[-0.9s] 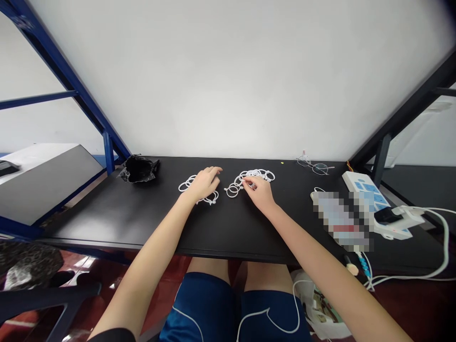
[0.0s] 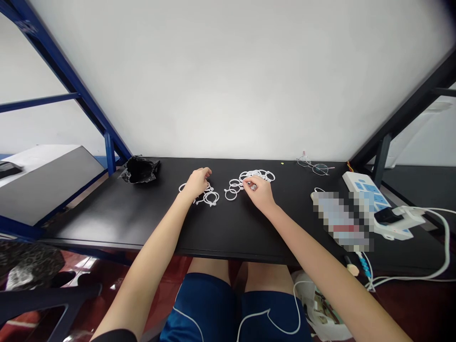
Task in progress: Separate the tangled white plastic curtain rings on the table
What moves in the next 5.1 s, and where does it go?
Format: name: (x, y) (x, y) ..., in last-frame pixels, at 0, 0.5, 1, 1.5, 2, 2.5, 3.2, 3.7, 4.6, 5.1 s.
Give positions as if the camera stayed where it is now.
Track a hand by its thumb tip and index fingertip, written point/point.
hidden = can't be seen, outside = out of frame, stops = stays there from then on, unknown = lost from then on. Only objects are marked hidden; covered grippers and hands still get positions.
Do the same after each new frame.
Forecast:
white plastic curtain ring: (207, 180) (210, 174) (231, 188) (235, 188) (238, 187) (235, 185) (234, 186) (234, 185) (234, 180) (225, 178)
left hand: (203, 181)/(212, 175) (212, 169)/(210, 164) (231, 183)/(229, 175) (232, 181)/(232, 176) (234, 183)/(233, 178) (233, 182)/(229, 178) (233, 184)/(229, 178) (233, 184)/(228, 180) (232, 183)/(230, 183) (222, 182)/(224, 183)
right hand: (246, 182)/(243, 185) (244, 182)/(242, 184) (229, 197)/(231, 184) (232, 193)/(233, 181) (234, 191)/(238, 180) (233, 190)/(233, 183) (233, 195)/(233, 187) (234, 193)/(236, 188) (239, 184)/(242, 177) (241, 182)/(244, 177)

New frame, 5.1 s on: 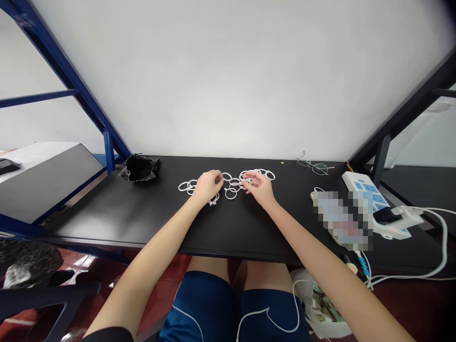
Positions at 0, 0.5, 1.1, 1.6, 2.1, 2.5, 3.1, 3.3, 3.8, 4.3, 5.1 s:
white plastic curtain ring: hidden hidden (207, 182) (209, 175) (207, 168) (210, 167) (225, 176) (229, 180) (223, 182) (217, 190) (209, 179)
white plastic curtain ring: hidden hidden hidden (215, 182) (206, 180) (209, 178) (223, 187) (229, 192) (232, 192) (234, 182) (235, 182)
left hand: (222, 181)/(224, 181) (223, 182)/(223, 184) (203, 180)/(209, 177) (204, 173)/(209, 172) (202, 166)/(207, 166) (205, 164)/(208, 165) (224, 173)/(219, 173) (229, 177)/(223, 175) (231, 179)/(226, 176) (236, 185)/(233, 183) (211, 178)/(210, 176)
right hand: (241, 181)/(244, 176) (242, 181)/(244, 176) (243, 181)/(245, 176) (243, 180)/(245, 176) (243, 178)/(245, 177) (244, 179)/(245, 177) (239, 183)/(241, 177) (235, 190)/(234, 178) (233, 192)/(232, 188) (238, 185)/(238, 182) (240, 181)/(239, 182)

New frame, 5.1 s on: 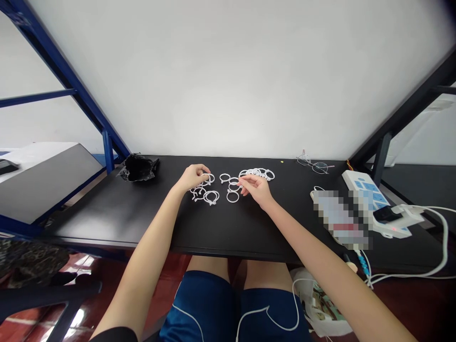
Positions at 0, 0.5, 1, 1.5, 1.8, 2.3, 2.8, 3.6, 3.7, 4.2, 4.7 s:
white plastic curtain ring: (209, 179) (224, 181) (230, 182) (230, 181) (231, 180) (231, 180) (230, 179) (228, 181) (228, 181) (228, 181) (242, 176)
left hand: (210, 178)/(210, 175) (229, 177)/(228, 181) (232, 178)/(231, 179) (229, 175)/(229, 177) (229, 175)/(230, 176) (230, 174)/(231, 176) (234, 186)/(235, 170) (236, 188)/(235, 181) (235, 188)/(234, 181) (235, 188)/(235, 181) (227, 185)/(231, 176)
right hand: (239, 180)/(239, 181) (235, 187)/(236, 178) (237, 189)/(232, 178) (237, 185)/(235, 180) (238, 184)/(235, 182) (237, 184)/(236, 186) (236, 183)/(237, 183) (236, 184)/(236, 183) (236, 184)/(236, 183) (237, 185)/(237, 183) (246, 175)/(248, 176)

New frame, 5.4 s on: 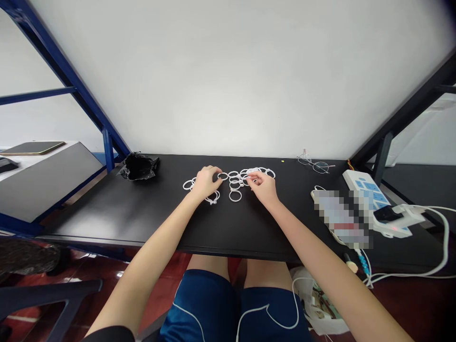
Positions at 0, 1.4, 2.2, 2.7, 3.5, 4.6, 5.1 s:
white plastic curtain ring: hidden (212, 183) (215, 183) (213, 183) (229, 185) (230, 178) (230, 179)
left hand: (219, 178)/(222, 174) (210, 180)/(212, 179) (217, 179)/(213, 179) (209, 180)/(212, 179) (230, 181)/(231, 181) (236, 184)/(236, 174) (236, 183)/(235, 177)
right hand: (248, 179)/(247, 177) (249, 178)/(247, 179) (249, 178)/(246, 179) (249, 179)/(246, 179) (233, 191)/(231, 186) (238, 182)/(239, 182) (238, 183)/(240, 183)

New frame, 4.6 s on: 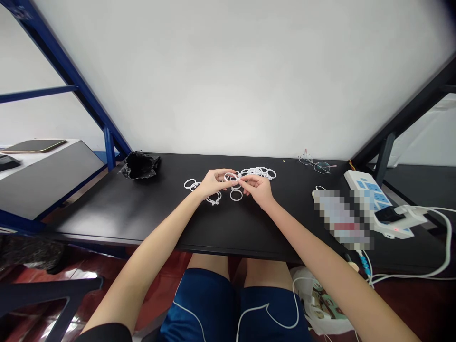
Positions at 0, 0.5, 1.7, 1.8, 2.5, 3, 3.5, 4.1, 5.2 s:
white plastic curtain ring: hidden hidden (213, 183) (214, 183) (220, 172) (233, 185) (234, 190) stops
left hand: (237, 183)/(237, 173) (237, 182)/(236, 176) (211, 174)/(213, 171) (212, 179)/(213, 175) (218, 172)/(220, 172) (236, 185)/(240, 183) (244, 196)/(240, 189) (246, 197)/(236, 195) (242, 192)/(236, 195)
right hand: (238, 182)/(239, 181) (239, 183)/(240, 182) (242, 180)/(243, 181) (242, 181)/(243, 181) (242, 180)/(242, 179) (238, 184)/(239, 183) (237, 184)/(242, 187) (236, 185)/(242, 191) (237, 184)/(249, 196)

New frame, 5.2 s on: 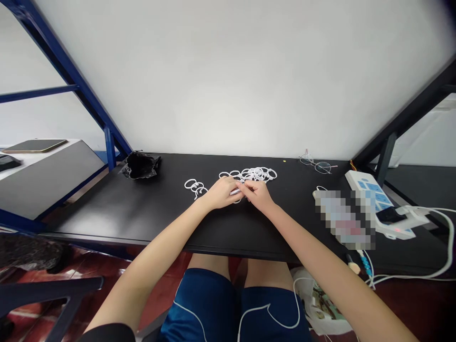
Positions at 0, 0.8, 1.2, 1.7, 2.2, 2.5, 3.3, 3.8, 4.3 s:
white plastic curtain ring: (236, 191) (239, 188) (239, 187) (237, 181) (234, 180) (232, 178) (233, 178) (233, 178) hidden
white plastic curtain ring: hidden hidden hidden hidden hidden hidden (217, 193) (217, 191) (231, 184)
left hand: (244, 192)/(237, 195) (239, 184)/(234, 192) (239, 185)/(235, 192) (242, 184)/(241, 181) (233, 182)/(236, 182) (230, 181)/(234, 180) (217, 190)/(219, 190) (217, 186)/(218, 187) (228, 176)/(226, 175)
right hand: (238, 184)/(250, 197) (240, 182)/(243, 193) (240, 183)/(244, 194) (243, 179)/(243, 188) (243, 179)/(243, 184) (245, 181)/(246, 182) (246, 181)/(246, 184) (246, 181)/(246, 183) (236, 187)/(238, 184)

